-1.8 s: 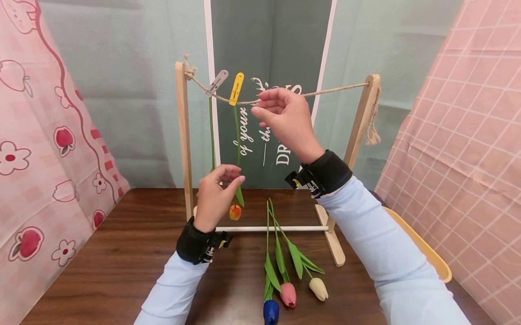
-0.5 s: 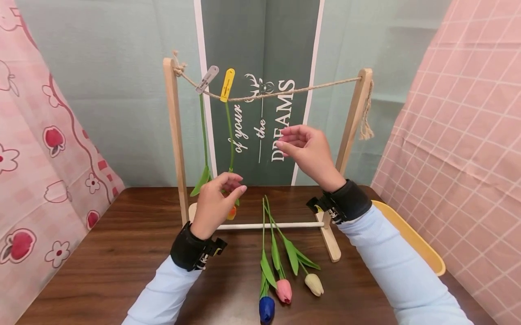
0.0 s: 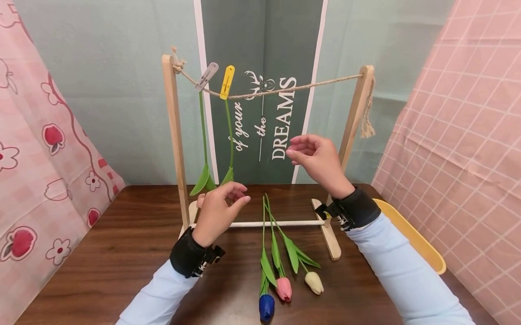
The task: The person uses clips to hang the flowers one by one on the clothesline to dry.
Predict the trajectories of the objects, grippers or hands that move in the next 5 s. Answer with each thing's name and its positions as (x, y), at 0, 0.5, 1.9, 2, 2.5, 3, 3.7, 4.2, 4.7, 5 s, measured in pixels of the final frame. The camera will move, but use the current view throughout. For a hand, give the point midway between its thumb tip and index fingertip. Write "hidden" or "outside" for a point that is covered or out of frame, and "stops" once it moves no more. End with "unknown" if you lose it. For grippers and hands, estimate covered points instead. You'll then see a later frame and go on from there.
left hand: (253, 197) (255, 208) (254, 230) (252, 231) (249, 236) (248, 241) (246, 248) stops
right hand: (294, 147) (300, 163) (331, 192) (333, 194) (348, 202) (365, 207) (385, 221) (399, 234) (403, 248) (405, 253)

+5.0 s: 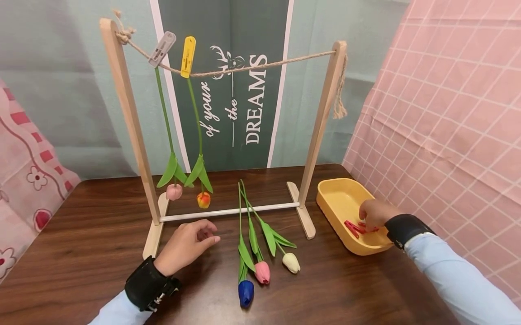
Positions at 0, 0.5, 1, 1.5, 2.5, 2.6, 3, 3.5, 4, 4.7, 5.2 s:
red clothes clip: (368, 228) (364, 230) (365, 229) (367, 228) (367, 203) (366, 201) (362, 194) (350, 187) (335, 184) (314, 182) (303, 181)
right hand: (372, 228) (374, 231) (369, 224) (368, 222) (371, 210) (370, 208) (366, 200) (355, 190) (341, 183) (321, 180) (310, 179)

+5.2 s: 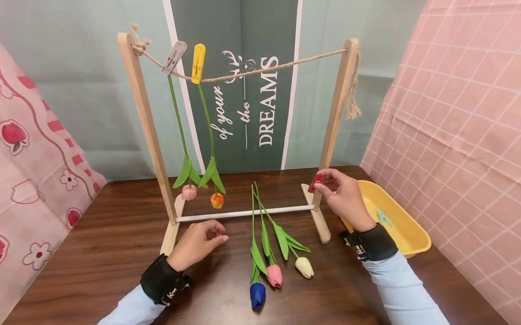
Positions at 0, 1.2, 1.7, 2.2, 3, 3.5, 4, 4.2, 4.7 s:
blue tulip: (254, 247) (254, 247) (255, 247) (254, 247) (249, 246) (249, 235) (249, 227) (249, 223) (247, 203)
red clothes clip: (315, 183) (309, 183) (309, 183) (307, 185) (307, 185) (304, 187) (301, 188) (301, 188) (300, 182)
left hand: (230, 238) (256, 236) (260, 235) (258, 237) (256, 231) (258, 220) (260, 212) (260, 209) (258, 191)
right hand: (323, 182) (317, 182) (316, 183) (314, 184) (313, 186) (310, 187) (308, 189) (307, 189) (307, 183)

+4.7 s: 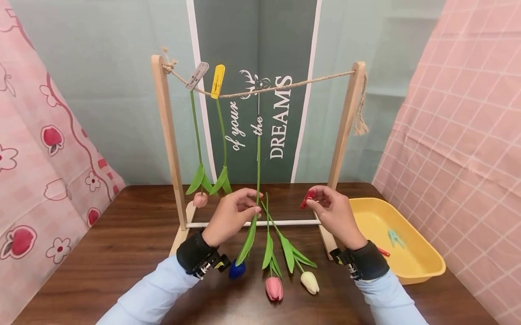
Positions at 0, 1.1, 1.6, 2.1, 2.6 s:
blue tulip: (255, 217) (252, 187) (251, 178) (249, 174) (246, 172)
red clothes clip: (308, 199) (291, 162) (280, 148) (268, 119) (252, 88)
left hand: (266, 205) (263, 177) (261, 169) (259, 166) (256, 165)
right hand: (315, 200) (299, 160) (287, 145) (277, 109) (262, 76)

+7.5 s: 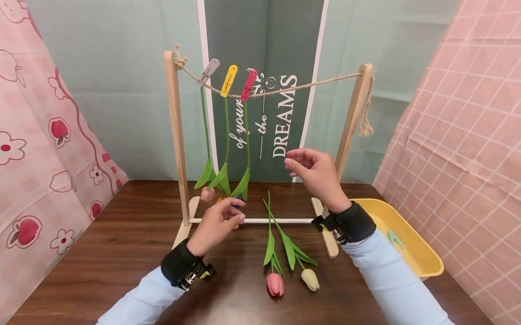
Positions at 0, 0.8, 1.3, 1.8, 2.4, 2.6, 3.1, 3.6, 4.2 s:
left hand: (249, 213) (253, 225) (253, 229) (253, 231) stops
right hand: (291, 159) (301, 183) (303, 195) (308, 202) (325, 205) (336, 205) (359, 204) (383, 210) (395, 232)

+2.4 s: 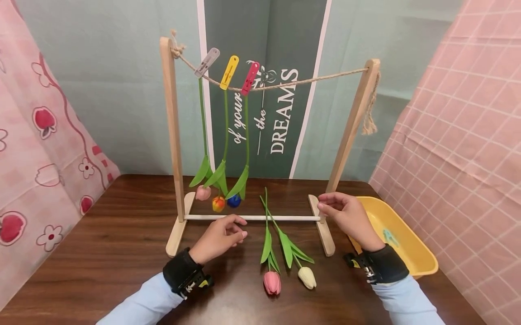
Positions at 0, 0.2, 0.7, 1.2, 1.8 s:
right hand: (325, 204) (335, 204) (359, 203) (382, 210) (393, 231)

